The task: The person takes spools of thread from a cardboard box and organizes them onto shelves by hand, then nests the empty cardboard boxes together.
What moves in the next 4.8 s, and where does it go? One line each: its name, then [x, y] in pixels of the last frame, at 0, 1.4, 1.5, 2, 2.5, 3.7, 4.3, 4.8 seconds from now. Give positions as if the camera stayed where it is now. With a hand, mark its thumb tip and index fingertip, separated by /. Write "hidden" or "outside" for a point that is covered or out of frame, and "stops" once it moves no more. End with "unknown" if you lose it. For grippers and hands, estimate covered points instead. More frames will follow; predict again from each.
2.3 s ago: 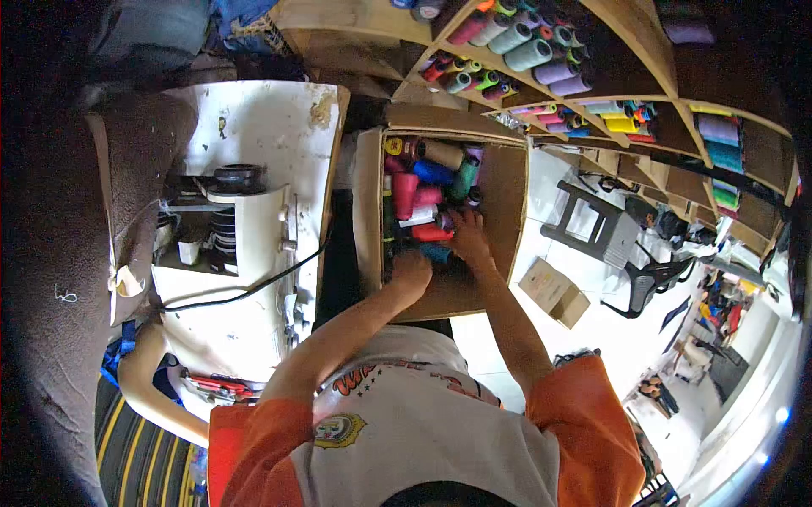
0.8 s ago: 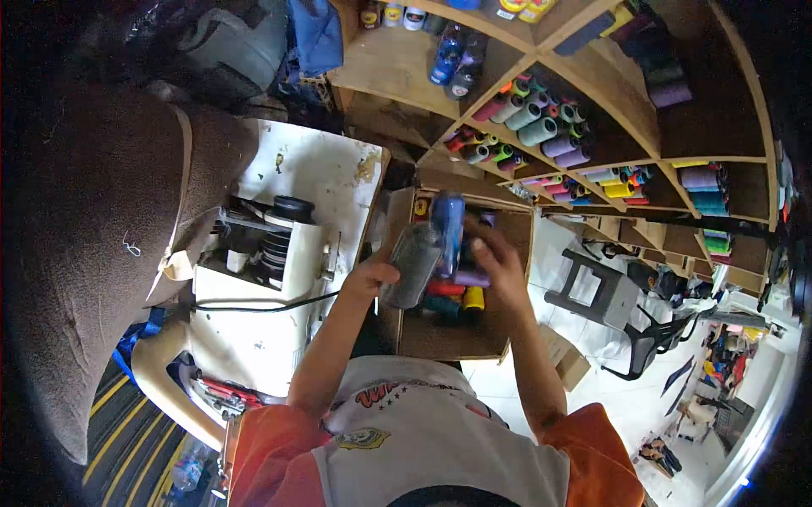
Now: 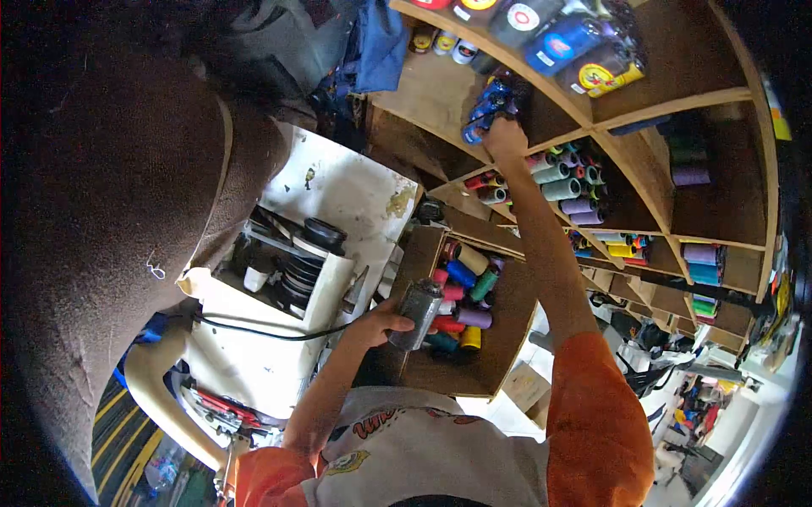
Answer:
dark grey wrapped thread spool: [415, 314] [466, 242] [465, 235] [476, 66] [476, 68] hidden hidden hidden
white thread spool: [440, 304] [440, 304] [440, 304] [440, 304] [440, 304] hidden hidden [415, 393]
purple thread spool: [473, 317] [473, 317] [473, 317] [473, 317] [473, 317] [465, 362] [429, 353] [429, 353]
left hand: [408, 327]/[427, 300] [465, 268]/[440, 216] [466, 260]/[436, 209] [411, 199]/[396, 173] [416, 203]/[397, 175] [451, 316]/[451, 307] [457, 330]/[455, 308] [435, 407]/[438, 376]
right hand: [486, 133]/[497, 131] [498, 262]/[486, 207] [491, 247]/[489, 198] [474, 64]/[486, 41] [477, 64]/[484, 39] [468, 354]/[477, 338] [476, 285]/[478, 279] [404, 326]/[415, 316]

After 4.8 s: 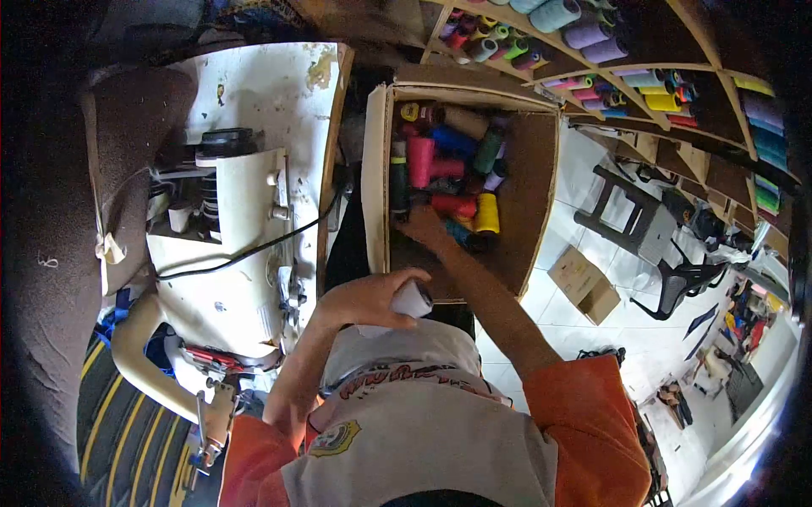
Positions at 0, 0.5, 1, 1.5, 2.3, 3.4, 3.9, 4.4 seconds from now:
white thread spool: [403, 304] [349, 263] [369, 267] [342, 152] [336, 167] [347, 37] outside outside
black thread spool with yellow label: hidden [428, 232] [428, 207] [482, 47] outside stops
left hand: [414, 327]/[423, 279] [356, 250]/[375, 216] [381, 300]/[405, 256] [323, 119]/[344, 121] [350, 140]/[352, 131] [321, 53]/[329, 14] [312, 48]/[280, 36] [330, 58]/[299, 39]
right hand: [396, 219]/[411, 205] [442, 239]/[429, 216] [440, 224]/[443, 169] [485, 60]/[514, 15] outside [398, 7]/[386, 29] outside unknown

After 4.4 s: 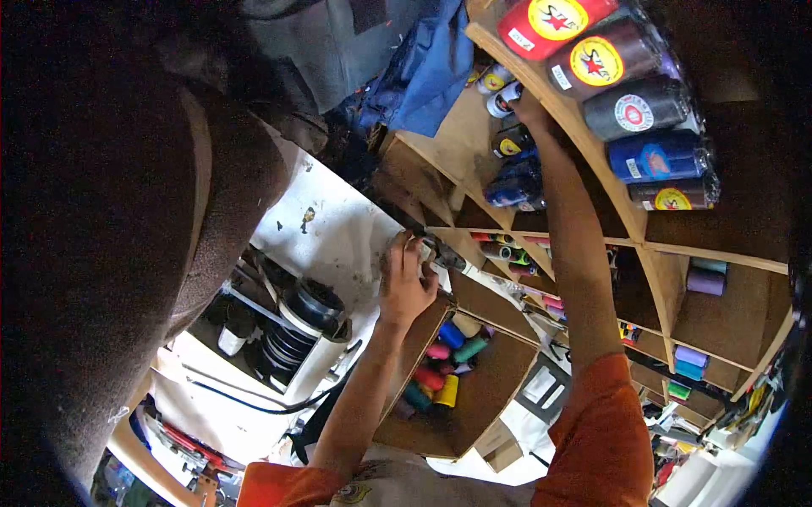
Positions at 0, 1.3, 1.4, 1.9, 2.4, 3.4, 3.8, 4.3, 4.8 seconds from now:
light grey thread spool with yellow label: hidden hidden hidden hidden [470, 388] [515, 283] [480, 92] stops
maroon thread spool with yellow label: hidden hidden hidden hidden hidden [477, 343] [463, 340] [453, 330] [493, 272]
large pink thread spool: [424, 345] [424, 345] [424, 345] [461, 338] [426, 339] stops
left hand: [427, 268]/[417, 238] [440, 266]/[436, 251] [439, 269]/[436, 252] [437, 267]/[436, 250] [443, 322]/[448, 303] [465, 337]/[466, 335] [440, 324]/[451, 322] [427, 314]/[433, 299] [454, 283]/[477, 281]
right hand: [506, 92]/[524, 59] [404, 361]/[405, 358] [393, 344]/[400, 339] [403, 337]/[422, 332] [487, 404]/[477, 389] [546, 304]/[562, 254] [492, 89]/[506, 65] [489, 80]/[502, 63] [523, 314]/[544, 260]

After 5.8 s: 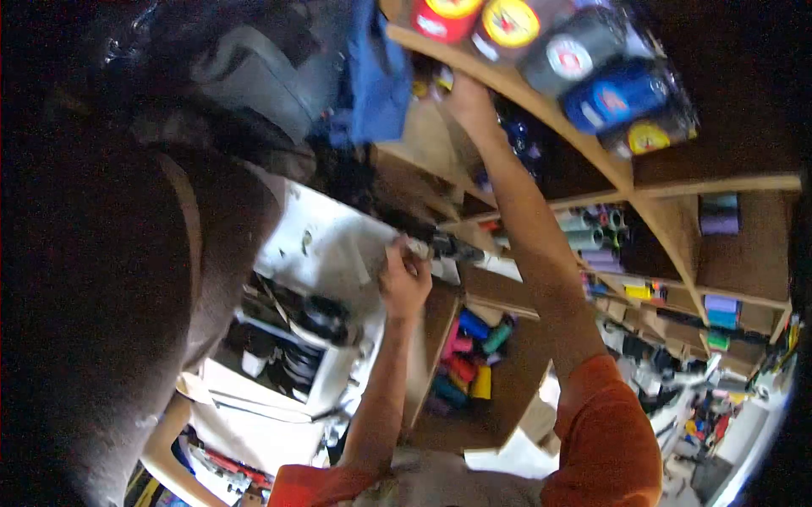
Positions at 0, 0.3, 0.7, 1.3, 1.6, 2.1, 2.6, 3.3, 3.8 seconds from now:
yellow wrapped thread spool: hidden hidden hidden hidden hidden [521, 397] [508, 355] [466, 107] [452, 115]
grey-brown thread spool with yellow label: hidden hidden hidden hidden hidden [473, 386] [452, 315] [399, 262] [399, 263]
left hand: [420, 253]/[403, 233] [425, 266]/[420, 249] [456, 379]/[453, 374] [423, 374]/[412, 372] [429, 380]/[416, 376] [484, 392]/[470, 365] [470, 339]/[459, 304] [418, 269]/[392, 250] [425, 272]/[401, 253]
right hand: [437, 85]/[446, 55] [494, 339]/[487, 333] [457, 368]/[479, 348] [462, 379]/[463, 378] [456, 370]/[456, 370] [515, 387]/[516, 366] [512, 331]/[520, 289] [467, 107]/[481, 81] [416, 170]/[420, 154]

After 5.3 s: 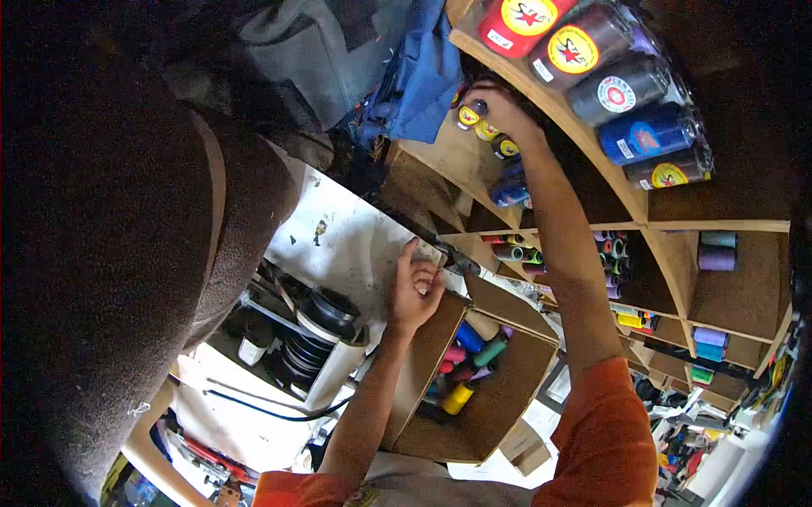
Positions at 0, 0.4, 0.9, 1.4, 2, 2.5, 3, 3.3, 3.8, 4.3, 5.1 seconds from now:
brown thread spool with yellow label: hidden hidden hidden hidden hidden [508, 408] [555, 341] [488, 161] [444, 110] [443, 108] [443, 102]
silver-grey wrapped thread spool: hidden hidden hidden hidden hidden hidden [484, 309] [451, 254] [452, 252] [455, 251] [451, 244]
left hand: [438, 278]/[416, 241] [432, 275]/[425, 248] [469, 360]/[464, 357] [471, 336]/[460, 330] [413, 383]/[411, 375] [427, 402]/[425, 388] [483, 314]/[477, 277] [441, 244]/[421, 215] [453, 242]/[415, 207] [457, 241]/[420, 208] [452, 238]/[439, 221]
right hand: [477, 110]/[468, 97] [512, 299]/[501, 285] [448, 365]/[450, 365] [447, 352]/[447, 346] [459, 372]/[463, 364] [524, 422]/[533, 401] [575, 378]/[588, 342] [500, 174]/[509, 139] [454, 99]/[453, 84] [458, 101]/[459, 95] [457, 265]/[469, 229]

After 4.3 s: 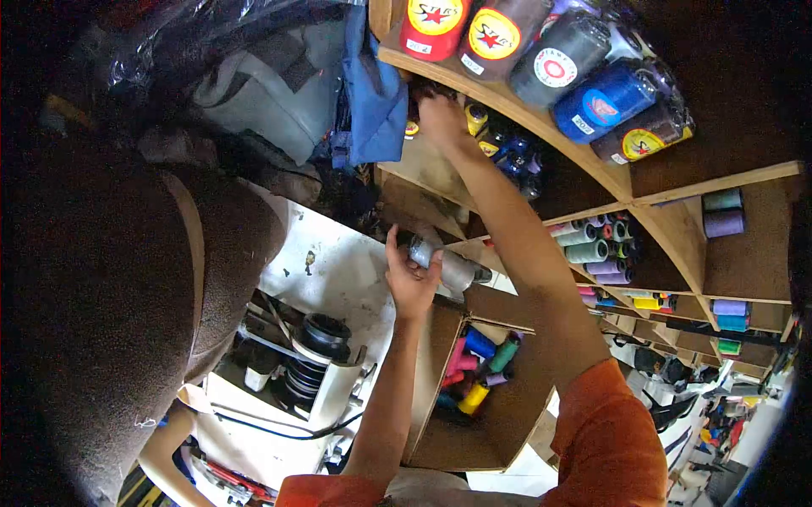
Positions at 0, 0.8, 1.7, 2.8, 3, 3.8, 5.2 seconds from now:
silver-grey wrapped thread spool: [440, 262] [435, 256] [409, 140] [407, 147] stops
red thread spool: [453, 379] [453, 379] [453, 379] [453, 379] hidden hidden [567, 460]
left hand: [438, 252]/[397, 226] [432, 250]/[418, 236] [423, 250]/[410, 230] [483, 378]/[484, 367] [476, 374]/[484, 360] [467, 393]/[469, 380] [488, 381]/[489, 373]
right hand: [424, 113]/[424, 106] [441, 276]/[449, 239] [395, 144]/[415, 124] [447, 402]/[450, 397] [482, 398]/[482, 401] [476, 394]/[476, 389] [542, 473]/[553, 460]

